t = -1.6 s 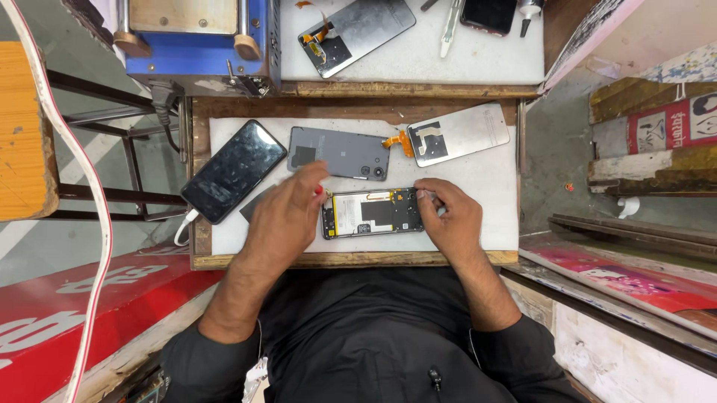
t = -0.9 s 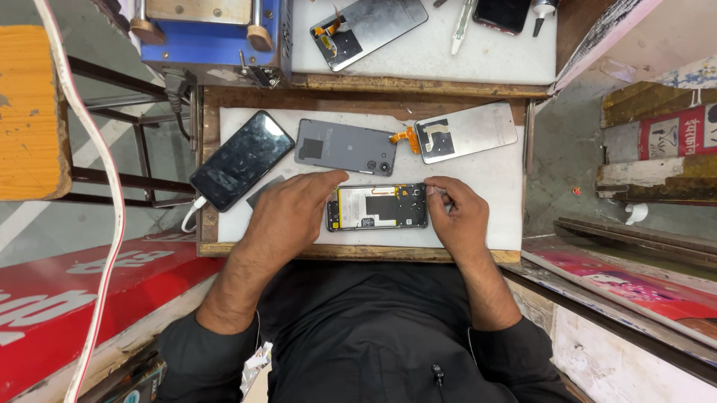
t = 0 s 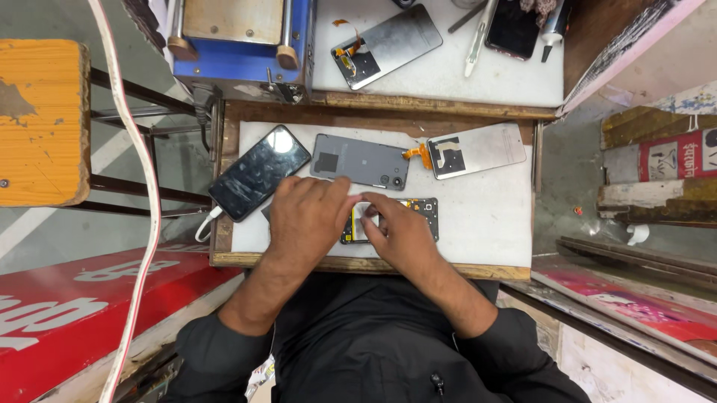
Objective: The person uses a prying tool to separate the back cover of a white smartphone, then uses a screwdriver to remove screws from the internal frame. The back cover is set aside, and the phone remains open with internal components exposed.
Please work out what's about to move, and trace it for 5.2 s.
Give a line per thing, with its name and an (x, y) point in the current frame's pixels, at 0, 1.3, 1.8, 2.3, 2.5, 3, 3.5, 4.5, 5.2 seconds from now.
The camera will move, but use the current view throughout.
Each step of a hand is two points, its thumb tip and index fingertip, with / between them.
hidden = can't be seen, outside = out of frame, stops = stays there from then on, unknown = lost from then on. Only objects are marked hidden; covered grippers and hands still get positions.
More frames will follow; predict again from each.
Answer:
red-handled screwdriver: hidden (310, 209) (312, 211) (315, 206) (317, 204) (325, 204) hidden hidden hidden
left hand: (356, 199)/(342, 188) (324, 206)/(303, 193) (327, 209)/(306, 195) (330, 203)/(309, 188) (331, 202)/(311, 187) (334, 204)/(325, 190) (337, 212)/(352, 194) (342, 200)/(349, 178) (346, 193)/(330, 180)
right hand: (366, 222)/(366, 197) (356, 212)/(354, 199) (354, 205)/(350, 194) (363, 177)/(365, 163) (368, 175)/(370, 164) (376, 263)/(365, 256) (379, 262)/(367, 260) (359, 229)/(357, 215) (356, 224)/(354, 205)

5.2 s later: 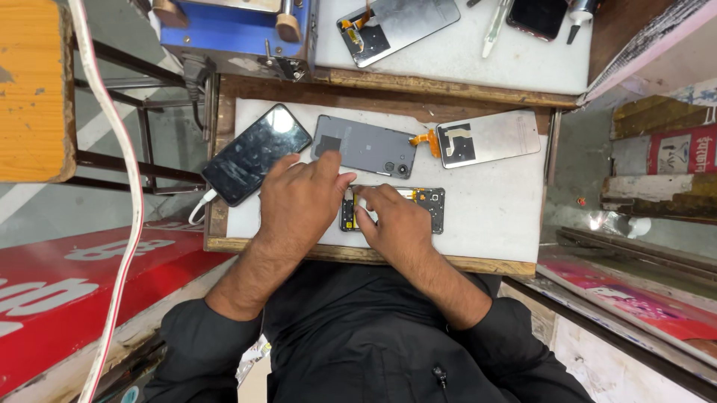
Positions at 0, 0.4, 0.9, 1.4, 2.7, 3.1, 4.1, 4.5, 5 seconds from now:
red-handled screwdriver: hidden hidden hidden (317, 187) (322, 205) hidden hidden hidden hidden
left hand: (348, 179)/(331, 164) (340, 190)/(354, 170) (340, 194)/(353, 178) (334, 184)/(313, 167) (331, 203)/(321, 186) (337, 214)/(354, 201) (342, 204)/(338, 181) (340, 204)/(341, 199) (334, 211)/(346, 200)
right hand: (358, 211)/(356, 191) (359, 206)/(364, 187) (355, 199)/(364, 181) (349, 197)/(353, 188) (408, 188)/(398, 186) (455, 231)/(441, 226) (442, 216)/(443, 198) stops

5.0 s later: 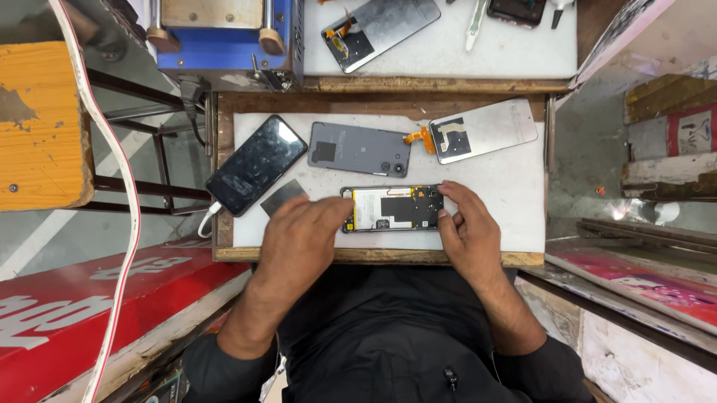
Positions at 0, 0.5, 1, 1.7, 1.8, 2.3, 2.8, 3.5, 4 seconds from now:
red-handled screwdriver: hidden (304, 207) (282, 225) (290, 214) (287, 213) (277, 220) (287, 226) (297, 239) (301, 220)
left hand: (333, 214)/(344, 202) (313, 202)/(297, 189) (287, 220)/(270, 202) (297, 212)/(278, 195) (292, 209)/(271, 188) (275, 209)/(256, 188) (282, 218)/(263, 192) (292, 229)/(279, 203) (306, 219)/(280, 194)
right hand: (444, 213)/(444, 190) (357, 220)/(352, 207) (353, 219)/(348, 206) (350, 216)/(347, 205) (348, 214)/(345, 202) (347, 209)/(345, 198) (352, 214)/(349, 201) (343, 206)/(344, 197) (350, 155)/(355, 142)

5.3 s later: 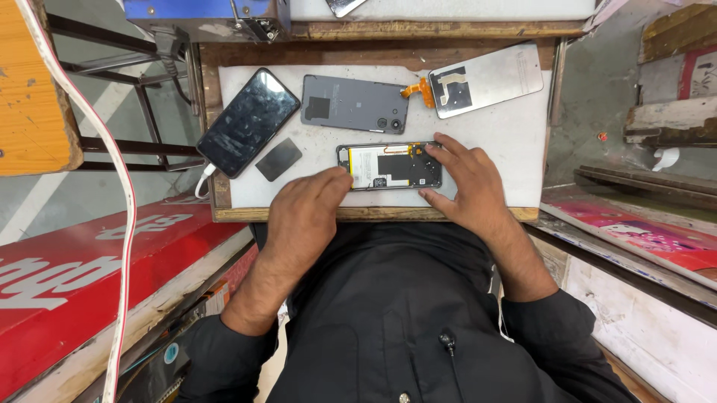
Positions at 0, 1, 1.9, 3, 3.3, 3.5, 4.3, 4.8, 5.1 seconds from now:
red-handled screwdriver: hidden hidden (348, 176) (302, 182) (301, 182) (303, 183) (306, 186) (303, 191) (306, 194)
left hand: (335, 192)/(343, 183) (340, 180)/(342, 159) (335, 181)/(348, 161) (316, 178)/(291, 159) (315, 178)/(292, 161) (318, 178)/(295, 161) (323, 182)/(301, 177) (316, 189)/(294, 183) (319, 191)/(298, 185)
right hand: (423, 194)/(429, 147) (422, 195)/(429, 150) (351, 184)/(348, 168) (352, 184)/(346, 173) (353, 177)/(350, 168) (352, 174)/(348, 167) (353, 181)/(349, 172) (355, 182)/(348, 166) (354, 178)/(350, 165)

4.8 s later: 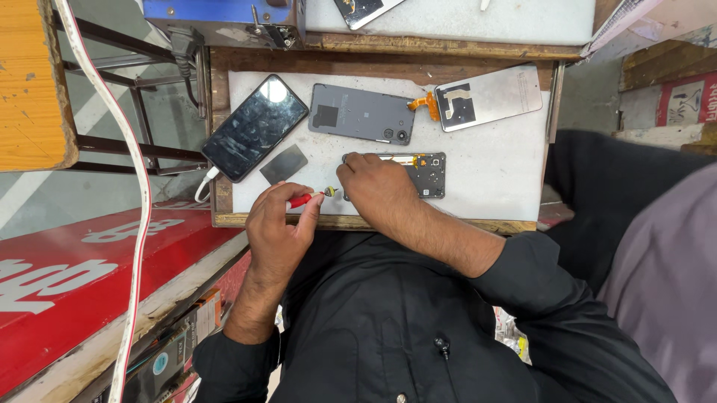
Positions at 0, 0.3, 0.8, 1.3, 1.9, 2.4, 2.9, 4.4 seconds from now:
left hand: (320, 197)/(299, 189) (323, 199)/(303, 191) (326, 203)/(309, 195) (326, 203)/(309, 195) (328, 204)/(310, 196) (336, 196)/(320, 187) (345, 207)/(362, 194) (339, 194)/(354, 179)
right hand: (357, 192)/(352, 175) (356, 187)/(354, 174) (349, 196)/(350, 185) (350, 191)/(349, 178) (349, 187)/(348, 174) (365, 111)/(368, 103) (378, 217)/(373, 208) (376, 202)/(367, 196)

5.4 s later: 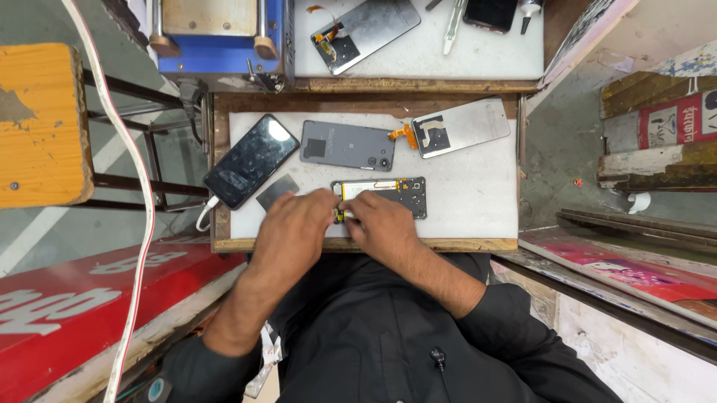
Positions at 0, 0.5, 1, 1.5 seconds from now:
red-handled screwdriver: hidden (332, 209) (307, 216) (296, 222)
left hand: (329, 215)/(332, 199) (333, 216)/(326, 197) (319, 216)/(303, 200) (310, 222)/(291, 206)

